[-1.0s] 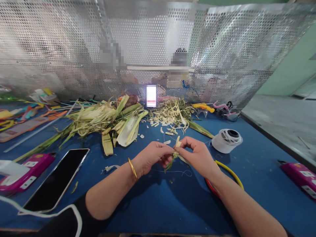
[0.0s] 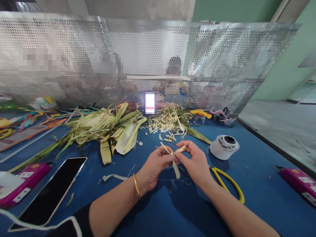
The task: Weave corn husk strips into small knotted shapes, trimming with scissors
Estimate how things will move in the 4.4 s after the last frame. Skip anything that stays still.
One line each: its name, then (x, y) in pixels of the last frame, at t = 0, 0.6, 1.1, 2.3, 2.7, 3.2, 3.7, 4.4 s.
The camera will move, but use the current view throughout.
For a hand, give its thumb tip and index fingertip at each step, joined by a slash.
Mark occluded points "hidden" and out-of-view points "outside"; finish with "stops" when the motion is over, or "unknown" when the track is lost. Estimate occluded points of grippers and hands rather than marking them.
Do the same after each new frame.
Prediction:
knotted corn husk figure: (173, 155) (173, 157) (172, 157) (159, 151) (166, 163) (164, 159) (167, 169) (164, 153)
thin white thread: (175, 180) (175, 180) (175, 180) (164, 180) (171, 163) (170, 160) hidden hidden
left hand: (178, 157)/(172, 153) (179, 157)/(175, 155) (177, 157)/(175, 158) (161, 149)/(160, 153) (170, 162)/(169, 162) (168, 158)/(166, 162) (172, 170)/(171, 175) (166, 153)/(164, 155)
right hand: (176, 152)/(177, 147) (177, 152)/(176, 147) (176, 153)/(175, 145) (171, 175)/(171, 179) (172, 159)/(176, 162) (175, 160)/(177, 165) (174, 159)/(174, 163) (171, 160)/(171, 165)

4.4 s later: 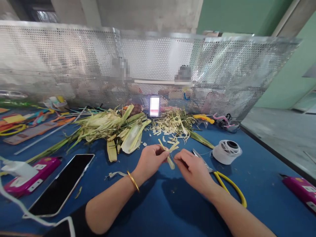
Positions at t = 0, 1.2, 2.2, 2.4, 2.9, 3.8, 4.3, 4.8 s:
knotted corn husk figure: (168, 153) (171, 157) (172, 166) (177, 177) (169, 157) (171, 156) (175, 160) (173, 155)
left hand: (170, 153)/(169, 156) (171, 160)/(170, 162) (173, 170)/(173, 171) (182, 179)/(178, 177) (171, 159)/(169, 160) (175, 156)/(174, 156) (179, 159)/(177, 162) (177, 152)/(176, 157)
right hand: (176, 160)/(175, 165) (176, 163)/(175, 169) (178, 162)/(176, 167) (178, 162)/(180, 167) (177, 161)/(175, 166) (178, 161)/(179, 167) (182, 155)/(179, 159) (182, 155)/(181, 154)

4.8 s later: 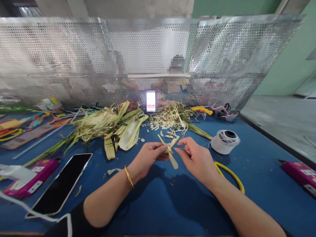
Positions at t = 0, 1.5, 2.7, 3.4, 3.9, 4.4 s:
knotted corn husk figure: (169, 149) (166, 165) (165, 167) stops
thin white thread: hidden (167, 158) (161, 161) hidden hidden hidden
left hand: (172, 146)/(172, 151) (163, 158)/(166, 160) (157, 158)/(155, 161) (167, 152)/(167, 158) (172, 161)/(171, 160) (173, 160)/(170, 161)
right hand: (178, 149)/(177, 148) (174, 165)/(169, 162) (173, 163)/(165, 165) (171, 165)/(167, 168) (174, 154)/(172, 157) (174, 150)/(170, 143)

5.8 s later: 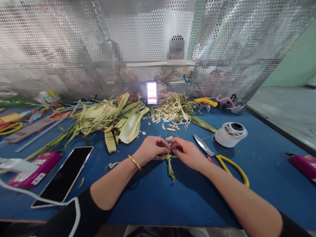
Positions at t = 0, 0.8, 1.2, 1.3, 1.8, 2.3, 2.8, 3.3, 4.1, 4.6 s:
knotted corn husk figure: (168, 159) (169, 158) (168, 157) (169, 157) (169, 156) (171, 157) (167, 153) (164, 154) (169, 161) (168, 160)
left hand: (170, 151)/(170, 151) (166, 150)/(171, 152) (165, 149)/(171, 151) (166, 148)/(170, 150) (168, 148)/(170, 149) (169, 147)/(169, 148) (163, 145)/(161, 148) (162, 145)/(161, 148) (172, 147)/(168, 149) (172, 148)/(169, 150)
right hand: (175, 151)/(167, 144) (173, 152)/(167, 150) (172, 151)/(170, 149) (172, 150)/(171, 150) (175, 149)/(173, 150) (173, 149)/(173, 152) (183, 153)/(181, 157) (172, 148)/(175, 153) (172, 151)/(176, 155) (171, 148)/(174, 152)

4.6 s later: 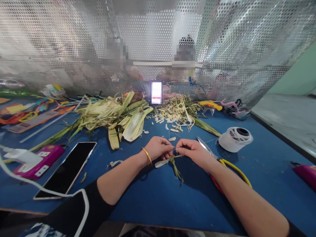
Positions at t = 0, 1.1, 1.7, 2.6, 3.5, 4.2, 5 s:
knotted corn husk figure: (172, 160) (174, 160) (173, 157) (173, 157) (175, 155) (171, 150) (171, 152)
left hand: (176, 148)/(172, 151) (178, 149)/(176, 151) (177, 150)/(175, 149) (171, 147)/(176, 145) (175, 145)/(176, 146) (167, 141)/(166, 144) (166, 140)/(166, 141)
right hand: (176, 149)/(178, 153) (176, 152)/(176, 154) (178, 150)/(176, 146) (178, 150)/(172, 144) (177, 148)/(176, 149) (185, 149)/(183, 151) (178, 151)/(177, 152)

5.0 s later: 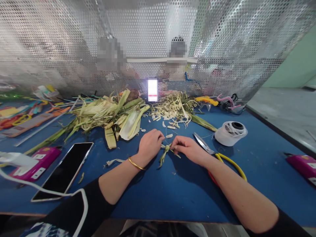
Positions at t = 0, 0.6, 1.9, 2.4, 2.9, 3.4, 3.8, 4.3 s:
knotted corn husk figure: (167, 149) (176, 138) (174, 140) (173, 141) (171, 141) (175, 142) (172, 140) (171, 140)
left hand: (163, 137)/(163, 138) (177, 140)/(173, 137) (174, 137)/(173, 142) (176, 138)/(175, 144) (174, 137)/(171, 143) (177, 140)/(172, 145) (174, 137)/(172, 144) (172, 141)/(171, 142)
right hand: (174, 148)/(174, 149) (185, 130)/(184, 133) (177, 141)/(172, 136) (176, 142)/(171, 139) (177, 144)/(173, 129) (175, 142)/(174, 144) (180, 137)/(179, 138) (177, 136)/(175, 142)

